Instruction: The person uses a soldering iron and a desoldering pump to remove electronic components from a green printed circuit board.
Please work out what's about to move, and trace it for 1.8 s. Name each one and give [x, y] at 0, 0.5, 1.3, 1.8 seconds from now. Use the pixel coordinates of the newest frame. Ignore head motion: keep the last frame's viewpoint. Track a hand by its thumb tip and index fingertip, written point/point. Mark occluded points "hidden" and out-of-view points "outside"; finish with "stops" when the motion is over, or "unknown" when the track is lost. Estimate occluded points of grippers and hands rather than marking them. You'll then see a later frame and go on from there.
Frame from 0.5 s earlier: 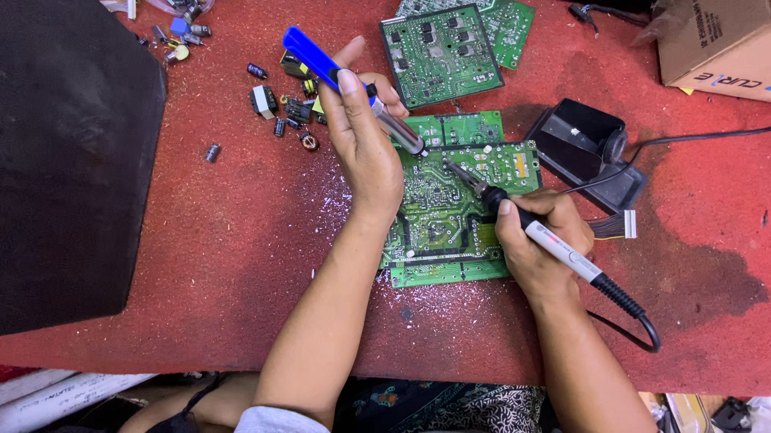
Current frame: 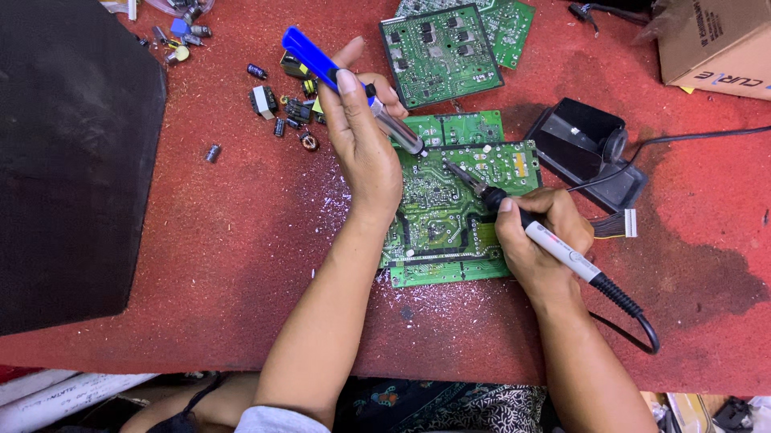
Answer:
blue and silver desoldering pump: [357, 93] [356, 92] [367, 92] [382, 92]
white and black soldering iron: [538, 232] [552, 224] [545, 227] [553, 227]
left hand: [342, 81]/[359, 46] [341, 80]/[358, 47] [346, 81]/[370, 45] [364, 81]/[389, 48]
right hand: [509, 201]/[519, 207] [521, 190]/[528, 201] [511, 196]/[518, 199] [522, 195]/[530, 205]

